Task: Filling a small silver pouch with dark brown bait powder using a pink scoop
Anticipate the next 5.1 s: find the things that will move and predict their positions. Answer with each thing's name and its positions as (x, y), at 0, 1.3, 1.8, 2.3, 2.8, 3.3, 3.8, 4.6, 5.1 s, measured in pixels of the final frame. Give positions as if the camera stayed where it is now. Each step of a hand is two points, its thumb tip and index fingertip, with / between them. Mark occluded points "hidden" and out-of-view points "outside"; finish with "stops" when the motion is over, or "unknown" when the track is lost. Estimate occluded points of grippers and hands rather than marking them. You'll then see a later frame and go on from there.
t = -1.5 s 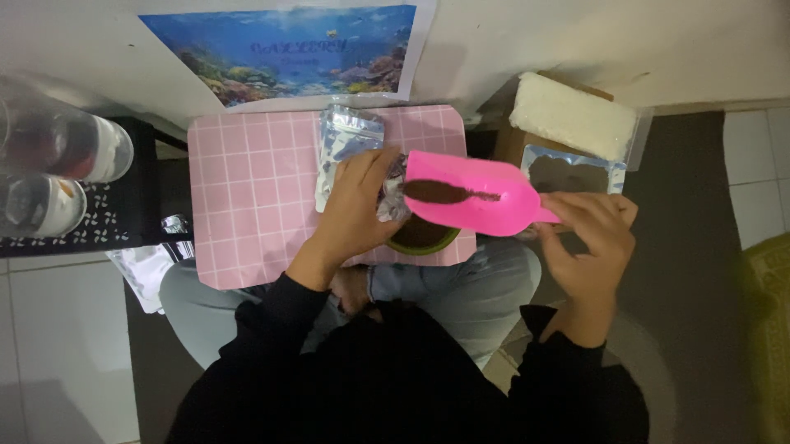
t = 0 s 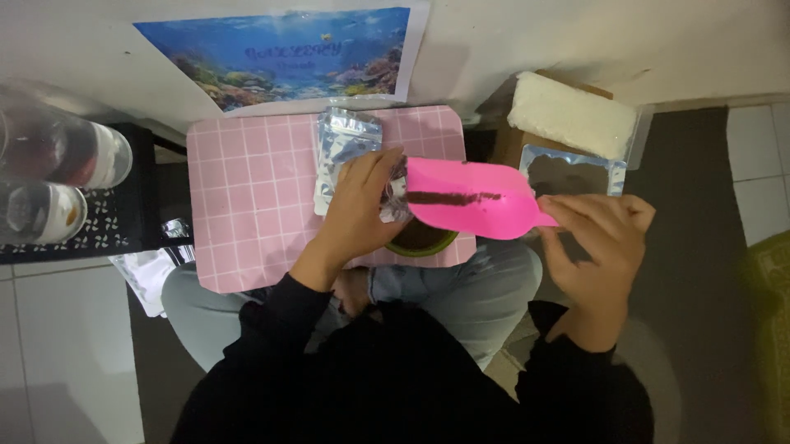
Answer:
pink plastic scoop: (488, 201) (482, 204) (503, 202) (451, 219) (430, 217) stops
small silver pouch with clear front: (394, 199) (392, 200) (379, 185) (343, 169) (367, 180) (342, 185) (326, 202) (307, 196) (303, 194)
left hand: (412, 210)/(402, 150) (409, 211)/(401, 151) (395, 204)/(375, 140) (380, 183)/(323, 134) (331, 178)/(333, 153) (295, 190)/(310, 187) (280, 199)/(296, 195) (256, 187)/(273, 184) (336, 207)/(241, 155)
right hand: (536, 220)/(539, 205) (531, 217)/(531, 206) (545, 218)/(548, 200) (453, 213)/(443, 184) (395, 174)/(388, 187) (376, 184)/(369, 202) (362, 199)/(352, 194) (348, 218)/(342, 208) (338, 238)/(329, 224)

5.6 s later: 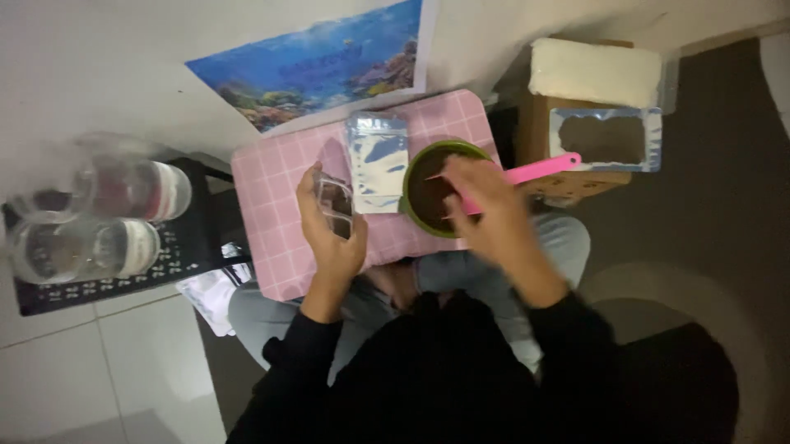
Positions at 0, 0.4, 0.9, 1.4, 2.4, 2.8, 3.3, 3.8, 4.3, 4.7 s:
pink plastic scoop: (506, 179) (489, 185) (511, 187) (518, 196) (521, 177) stops
small silver pouch with clear front: (334, 206) (376, 198) (390, 189) (399, 185) (416, 189) (420, 196) stops
left hand: (354, 216)/(312, 165) (395, 203)/(366, 152) (412, 196)/(383, 143) (417, 198)/(392, 138) (435, 207)/(416, 139) (427, 220)/(424, 140) (435, 213)/(422, 139) stops
right hand: (446, 196)/(442, 171) (516, 189)/(512, 175) (540, 197)/(540, 182) (546, 218)/(549, 204) (553, 193)/(565, 180) (565, 187)/(559, 170) (569, 178)/(560, 166) (572, 181)/(563, 170) (571, 183)/(565, 171) (578, 190)/(568, 168)

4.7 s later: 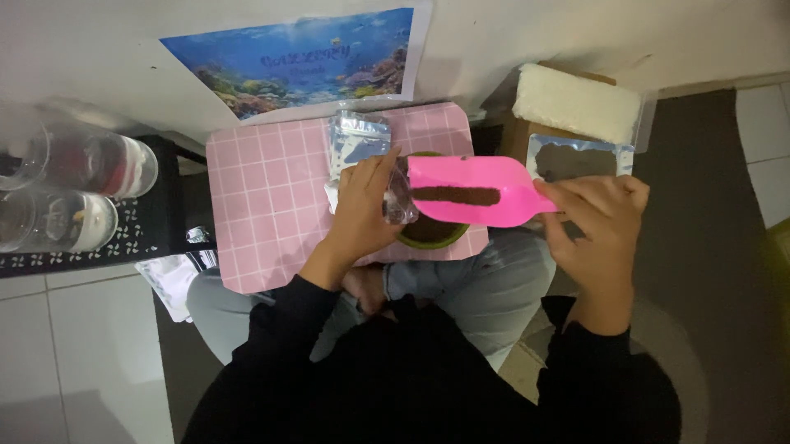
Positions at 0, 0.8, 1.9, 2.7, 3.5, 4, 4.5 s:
pink plastic scoop: (488, 192) (485, 198) (484, 199) (485, 195) (483, 200) (506, 190) (484, 198)
small silver pouch with clear front: (397, 199) (397, 202) (398, 201) (402, 201) (402, 203) (390, 194) (377, 198)
left hand: (411, 216)/(400, 149) (414, 216)/(400, 150) (422, 216)/(403, 150) (418, 215)/(403, 150) (413, 216)/(405, 152) (402, 209)/(384, 147) (391, 214)/(368, 160)
right hand: (544, 209)/(536, 188) (541, 213)/(533, 193) (540, 207)/(534, 196) (544, 215)/(535, 192) (545, 219)/(532, 199) (550, 210)/(547, 188) (514, 215)/(512, 195)

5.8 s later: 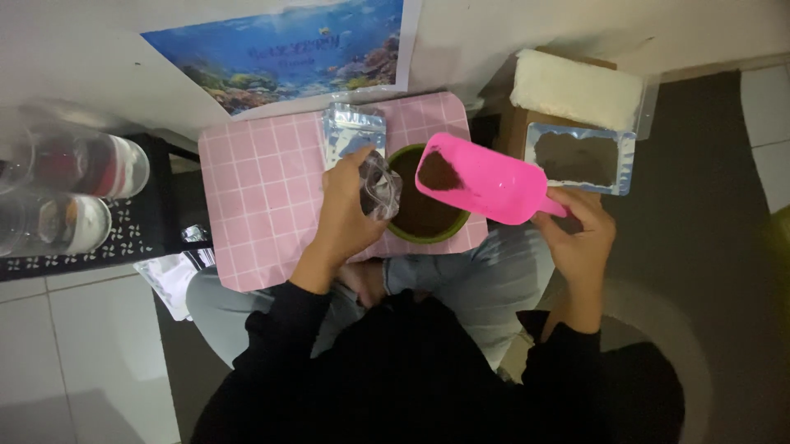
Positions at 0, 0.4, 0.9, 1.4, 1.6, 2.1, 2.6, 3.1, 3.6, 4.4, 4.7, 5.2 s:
pink plastic scoop: (497, 184) (494, 184) (481, 193) (484, 191) stops
small silver pouch with clear front: (379, 189) (384, 192) (386, 198) (391, 197) (392, 197) (393, 197) (395, 195) stops
left hand: (397, 205)/(375, 150) (403, 208)/(384, 153) (404, 216)/(391, 154) (407, 213)/(396, 156) (403, 214)/(400, 167) (410, 214)/(402, 153) (410, 211)/(402, 153) stops
right hand: (530, 213)/(546, 194) (528, 208)/(545, 193) (522, 205)/(527, 193) (531, 203)/(530, 193) (532, 199)/(528, 187) (534, 201)/(534, 190) (534, 198)/(533, 187) (541, 199)/(536, 190) stops

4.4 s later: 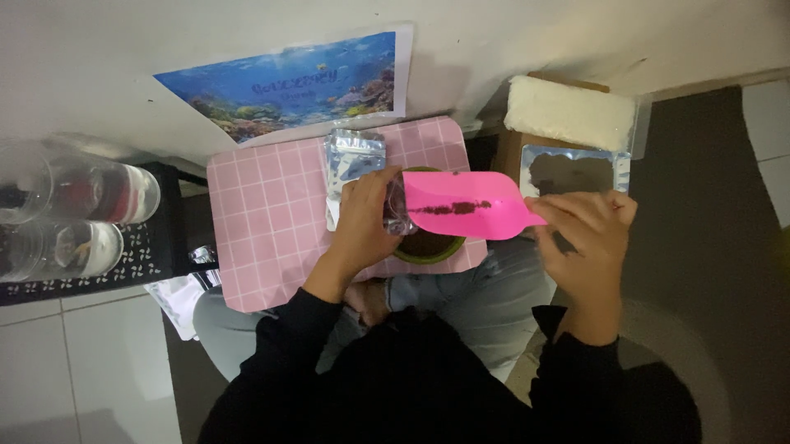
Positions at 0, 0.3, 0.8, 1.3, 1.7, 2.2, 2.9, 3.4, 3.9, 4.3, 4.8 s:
small silver pouch with clear front: (396, 207) (397, 208) (398, 208) (397, 209) (397, 209) (400, 208) (398, 209) (398, 209) (384, 210) stops
left hand: (408, 227)/(401, 167) (407, 227)/(401, 166) (412, 223)/(402, 168) (409, 229)/(402, 168) (409, 228)/(402, 168) (411, 225)/(401, 168) (409, 228)/(401, 168) (409, 228)/(399, 169) (397, 224)/(379, 175) stops
right hand: (535, 215)/(525, 209) (539, 216)/(525, 211) (537, 215)/(528, 209) (535, 220)/(527, 214) (536, 220)/(528, 211) (538, 217)/(528, 211) (536, 217)/(526, 213) (537, 219)/(526, 209) (530, 228)/(521, 208) (508, 224)/(501, 208) (498, 225)/(494, 209)

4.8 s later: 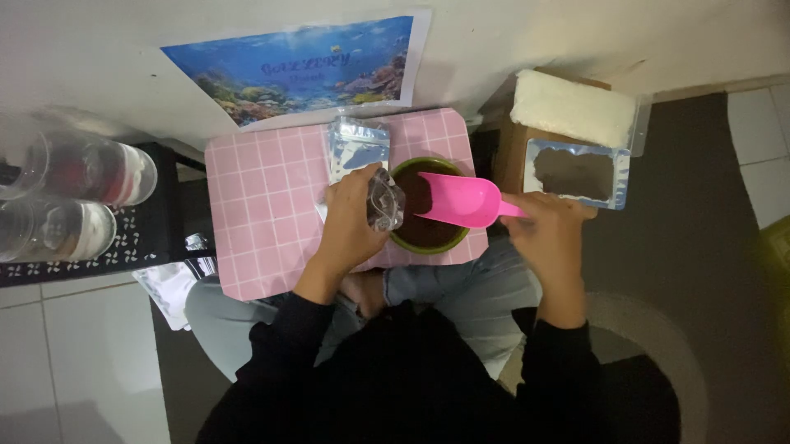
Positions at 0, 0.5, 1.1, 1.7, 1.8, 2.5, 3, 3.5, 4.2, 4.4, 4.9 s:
pink plastic scoop: (472, 202) (488, 203) (495, 180) (494, 184) (494, 187) (485, 194) stops
left hand: (399, 221)/(380, 164) (398, 215)/(384, 164) (400, 207)/(385, 158) (401, 215)/(387, 160) (401, 213)/(389, 167) (408, 211)/(400, 159) (417, 212)/(404, 162) (413, 212)/(401, 154) stops
right hand: (501, 219)/(499, 203) (521, 226)/(529, 209) (526, 206)/(541, 192) (536, 205)/(543, 189) (533, 207)/(541, 191) (533, 208)/(532, 193) (532, 210)/(530, 195) (539, 213)/(535, 200) (537, 212)/(536, 199) (539, 212)/(535, 200) (546, 213)/(541, 200)

